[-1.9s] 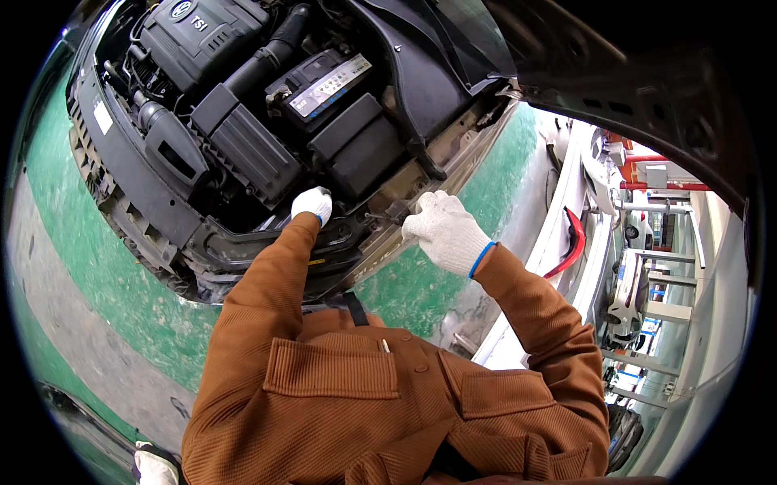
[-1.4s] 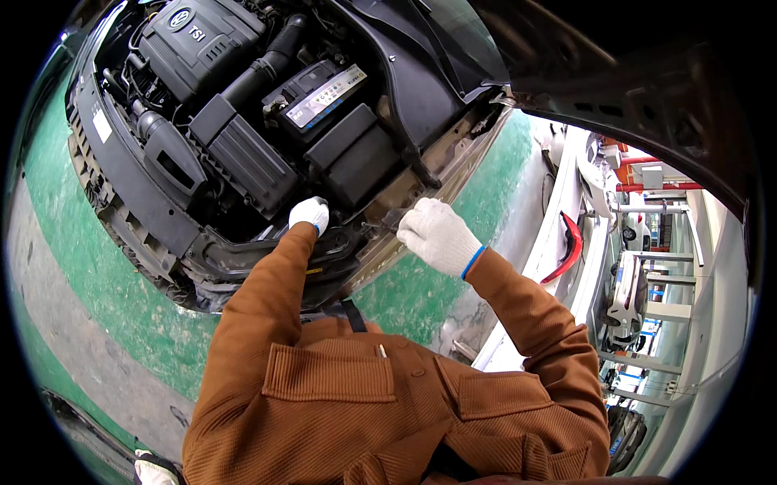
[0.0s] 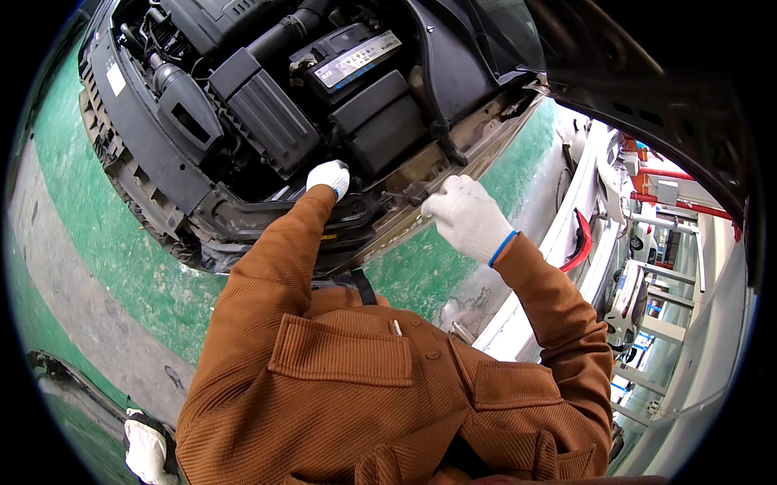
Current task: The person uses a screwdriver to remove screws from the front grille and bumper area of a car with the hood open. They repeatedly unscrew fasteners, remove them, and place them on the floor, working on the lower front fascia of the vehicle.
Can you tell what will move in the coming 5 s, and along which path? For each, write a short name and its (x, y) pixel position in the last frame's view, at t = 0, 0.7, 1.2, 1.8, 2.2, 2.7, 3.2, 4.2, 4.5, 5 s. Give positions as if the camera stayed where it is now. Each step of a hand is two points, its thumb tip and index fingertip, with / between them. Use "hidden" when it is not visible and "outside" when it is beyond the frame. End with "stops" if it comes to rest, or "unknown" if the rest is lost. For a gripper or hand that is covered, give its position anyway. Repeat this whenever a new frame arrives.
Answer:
long screwdriver with black handle: (420, 200) (474, 215) hidden hidden hidden hidden hidden (447, 223) (446, 221) (447, 216)
left hand: (344, 168)/(343, 171) (342, 169)/(342, 171) (347, 170)/(347, 173) (346, 169)/(346, 172) (341, 167)/(345, 168) (327, 151)/(366, 159) (362, 192)/(388, 209) (363, 185)/(345, 173) stops
right hand: (435, 212)/(433, 205) (448, 148)/(441, 144) (385, 191)/(389, 193) (402, 177)/(411, 178) (412, 175)/(420, 176) (364, 189)/(364, 180) (366, 219)/(369, 213) (385, 194)/(393, 187) stops

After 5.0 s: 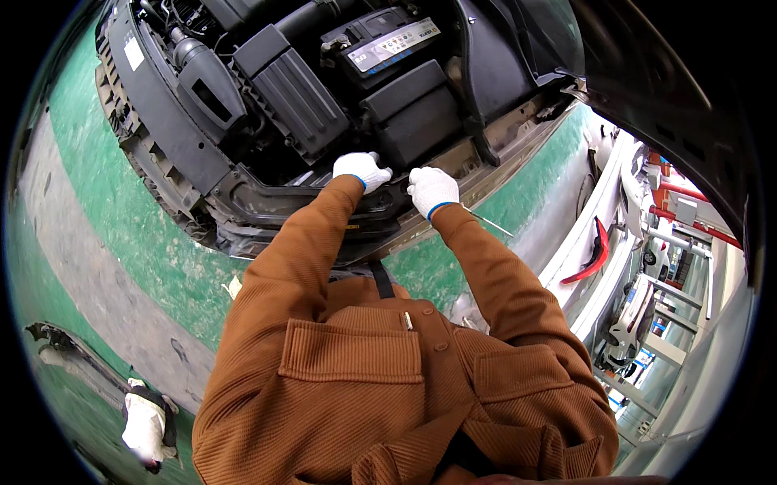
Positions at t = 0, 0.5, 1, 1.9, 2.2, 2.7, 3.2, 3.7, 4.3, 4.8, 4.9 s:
long screwdriver with black handle: (474, 215) (487, 219) (482, 216) (463, 182) (458, 179) (457, 190) (463, 191) (465, 196) (454, 207) (456, 203) (461, 201)
left hand: (390, 172)/(373, 159) (393, 173)/(373, 162) (390, 170)/(372, 163) (401, 188)/(372, 158) (401, 187)/(372, 157) unknown
right hand: (412, 188)/(417, 184) (413, 185)/(414, 184) (406, 188)/(413, 184) (502, 154)/(497, 142) (495, 154)/(489, 142) (487, 176)/(483, 165) (479, 188)/(486, 170) (481, 200)/(484, 189) (468, 222)/(466, 209) (478, 217)/(474, 205) (474, 213)/(474, 200)

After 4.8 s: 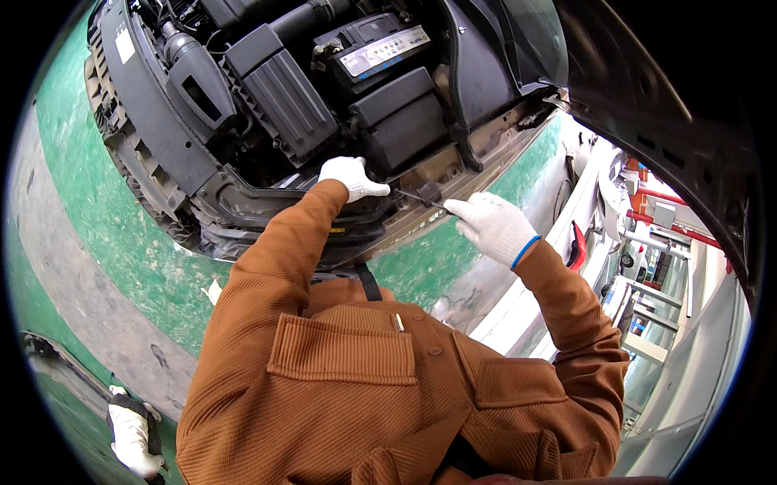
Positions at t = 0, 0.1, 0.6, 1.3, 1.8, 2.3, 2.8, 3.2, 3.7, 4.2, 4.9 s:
right hand: (462, 221)/(459, 209) (459, 217)/(459, 205) (470, 213)/(462, 199) (459, 221)/(463, 207) (462, 220)/(456, 210) (463, 214)/(458, 197) (465, 206)/(461, 187) (470, 208)/(468, 196) (469, 217)/(470, 194) (472, 217)/(467, 199) (470, 215)/(470, 201)

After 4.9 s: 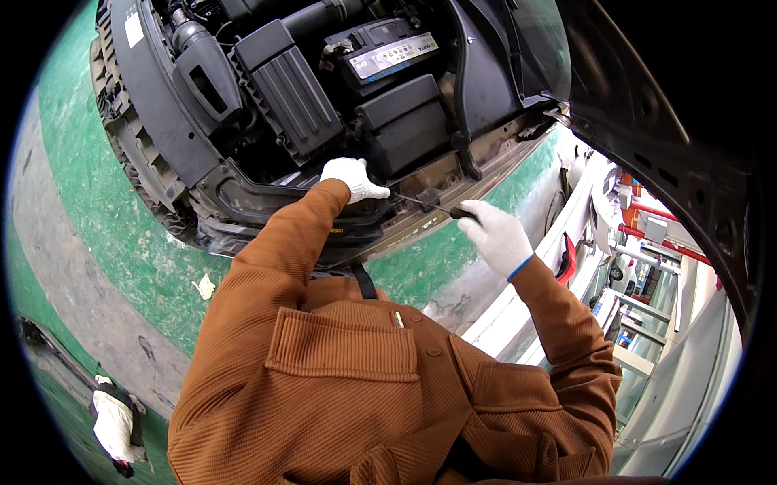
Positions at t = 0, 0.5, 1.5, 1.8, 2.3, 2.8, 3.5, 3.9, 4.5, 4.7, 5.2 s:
long screwdriver with black handle: (447, 211) (449, 207) (446, 206) (449, 210) (449, 212) (446, 227) (305, 290) (274, 321) (169, 323) (149, 331) (142, 322)
left hand: (386, 193)/(357, 171) (386, 194)/(358, 169) (387, 195)/(357, 168) (387, 195)/(357, 169) (387, 194)/(357, 170) (380, 189)/(364, 166) (265, 285)/(287, 286) (236, 332)/(256, 322) (173, 364)/(176, 348) (144, 343)/(151, 333) (78, 278)/(84, 273)
right hand: (468, 222)/(469, 208) (470, 207)/(468, 203) (466, 211)/(468, 201) (470, 213)/(471, 200) (473, 205)/(472, 206) (476, 227)/(473, 222) (309, 330)/(307, 315) (272, 355)/(274, 351) (178, 351)/(175, 350) (164, 363)/(169, 361) (157, 347)/(167, 334)

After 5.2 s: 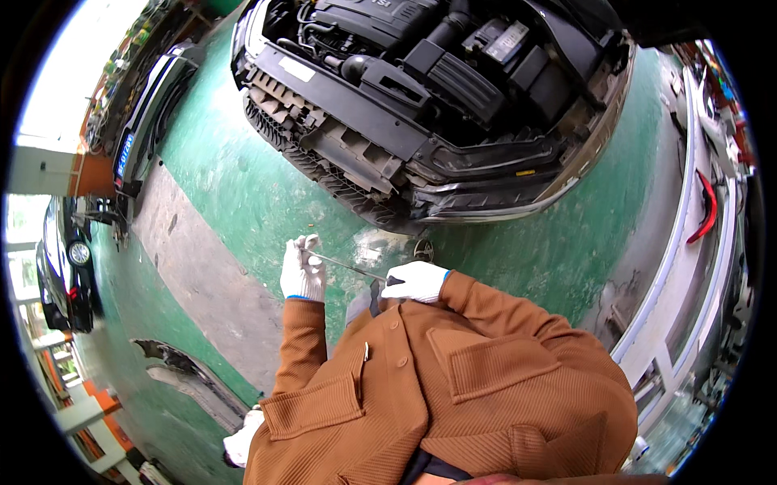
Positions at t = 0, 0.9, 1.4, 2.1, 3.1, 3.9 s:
long screwdriver with black handle: (368, 274) (363, 243) (350, 250) (373, 231) (373, 224) (369, 216)
left hand: (292, 241)/(300, 238) (366, 183)/(371, 192) (376, 201)/(379, 212) (393, 185)/(399, 194) (390, 187)/(399, 200) (397, 175)/(398, 200)
right hand: (384, 292)/(392, 288) (347, 267)/(346, 278) (333, 266)/(321, 272) (355, 248)/(358, 255) (357, 235)/(360, 242) (349, 229)/(350, 238)

